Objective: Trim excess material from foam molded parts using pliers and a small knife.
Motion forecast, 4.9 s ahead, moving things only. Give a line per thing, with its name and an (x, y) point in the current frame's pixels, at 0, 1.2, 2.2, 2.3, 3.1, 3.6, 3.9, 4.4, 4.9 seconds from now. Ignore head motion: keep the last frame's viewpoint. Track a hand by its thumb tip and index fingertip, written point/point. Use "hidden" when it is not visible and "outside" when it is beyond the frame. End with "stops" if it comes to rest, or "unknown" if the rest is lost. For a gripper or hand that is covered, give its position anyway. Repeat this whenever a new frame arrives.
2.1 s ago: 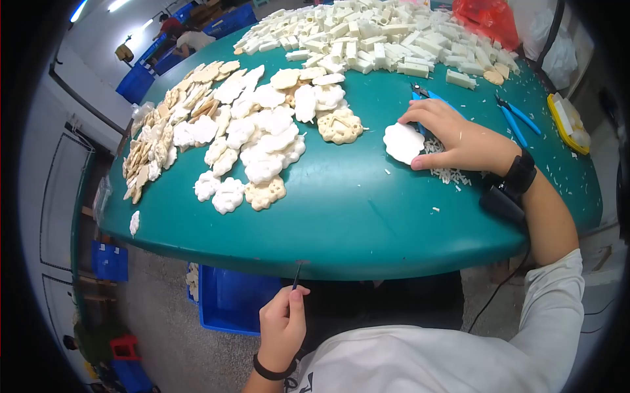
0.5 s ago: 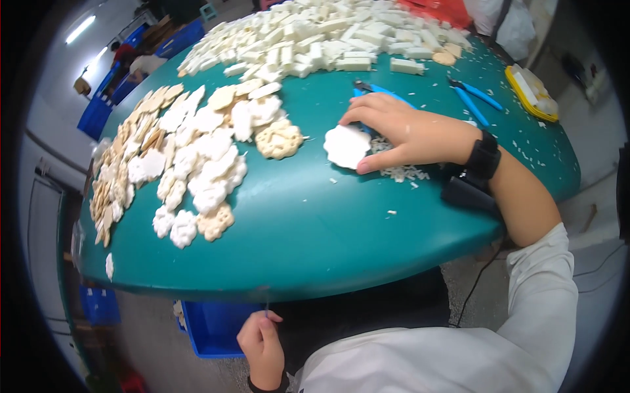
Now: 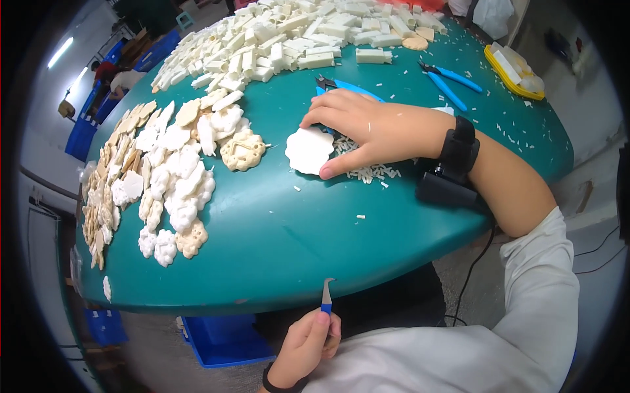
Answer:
left hand: (321, 313)/(336, 332) (332, 317)/(343, 336) (336, 316)/(346, 334) (334, 316)/(345, 334) (338, 311)/(350, 331) (338, 310)/(348, 330) (337, 310)/(348, 329) (334, 305)/(347, 326) (333, 306)/(345, 326)

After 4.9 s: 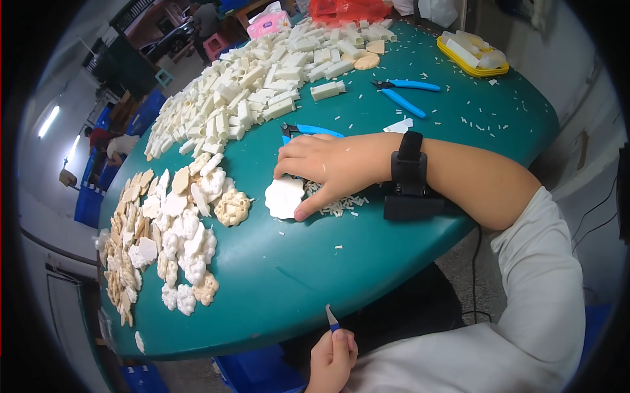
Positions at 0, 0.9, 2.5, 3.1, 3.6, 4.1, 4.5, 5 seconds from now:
small blue-handled hooked knife: (334, 324) (335, 322) (351, 338) (333, 329) (313, 333) (310, 327) stops
left hand: (341, 327)/(356, 344) (343, 326)/(356, 345) (356, 342)/(351, 371) (330, 330)/(351, 353) (311, 338)/(319, 344) (307, 332)/(294, 348) stops

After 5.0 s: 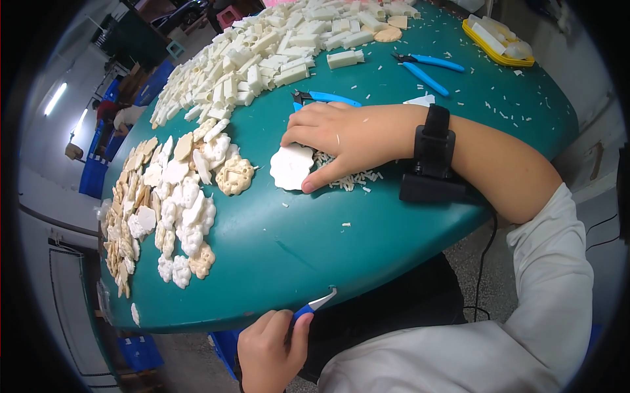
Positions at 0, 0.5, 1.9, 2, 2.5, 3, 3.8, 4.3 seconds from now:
small blue-handled hooked knife: (309, 308) (311, 307) (315, 309) (315, 308) (314, 310) (312, 320) (314, 312) (315, 315)
left hand: (307, 315)/(290, 331) (309, 314)/(291, 329) (315, 320)/(307, 332) (316, 319)/(307, 330) (316, 321)/(309, 328) (314, 330)/(309, 339) (316, 323)/(308, 328) (315, 327)/(309, 329)

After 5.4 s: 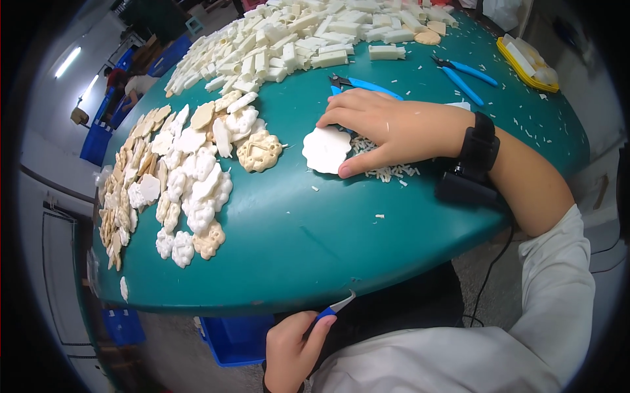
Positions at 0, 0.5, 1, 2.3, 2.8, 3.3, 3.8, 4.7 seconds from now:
small blue-handled hooked knife: (331, 309) (326, 308) (322, 308) (302, 326) (323, 306) (319, 307) (305, 309) (280, 317)
left hand: (332, 319)/(322, 322) (327, 317)/(316, 320) (321, 314)/(311, 319) (303, 330)/(295, 337) (324, 314)/(313, 318) (319, 315)/(307, 318) (307, 316)/(295, 320) (282, 323)/(272, 329)

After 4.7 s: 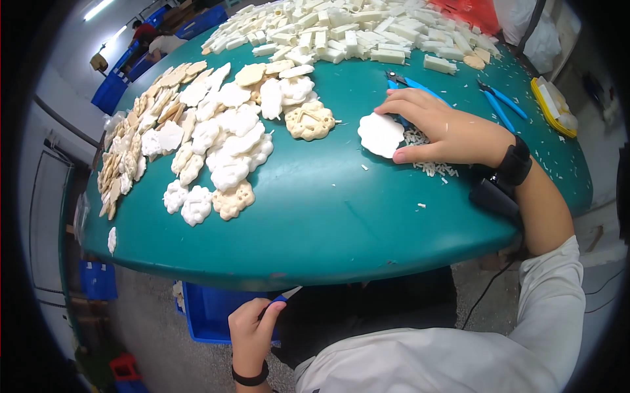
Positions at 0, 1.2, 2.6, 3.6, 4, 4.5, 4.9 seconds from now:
small blue-handled hooked knife: (282, 298) (279, 297) (276, 290) (297, 285) (276, 291) (274, 301) (269, 293)
left hand: (283, 305)/(271, 309) (311, 300)/(315, 296) (304, 287)/(308, 292) (334, 285)/(328, 296) (309, 287)/(301, 293) (308, 305)/(307, 300) (302, 291)/(301, 293)

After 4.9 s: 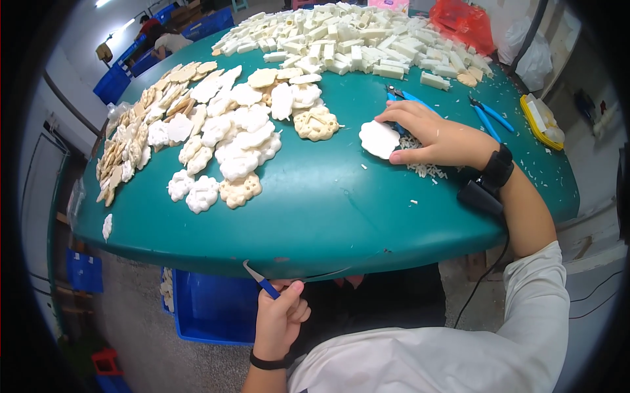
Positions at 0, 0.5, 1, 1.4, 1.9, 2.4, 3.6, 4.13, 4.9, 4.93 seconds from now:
small blue-handled hooked knife: (265, 284) (261, 284) (244, 242) (351, 284) (334, 281) (293, 30) (330, 77) (349, 114) (351, 122) (351, 122)
white scalloped foam piece: (379, 140) (373, 143) (366, 141) (362, 143) (364, 138) (363, 144) (368, 155) (373, 159) stops
left hand: (297, 284)/(296, 285) (293, 286)/(293, 288) (275, 269)/(289, 278) (350, 298)/(350, 287) (328, 288)/(320, 284) (283, 15)/(302, 20) (327, 88)/(326, 91) (337, 121)/(339, 112) (327, 132)/(340, 127) (326, 133)/(338, 128)
right hand: (391, 163)/(380, 122) (387, 163)/(378, 123) (379, 166)/(368, 122) (374, 170)/(365, 129) (374, 163)/(370, 127) (379, 139)/(370, 121) (394, 168)/(392, 148) (395, 175)/(384, 138) (390, 165)/(374, 119) (390, 165)/(374, 120)

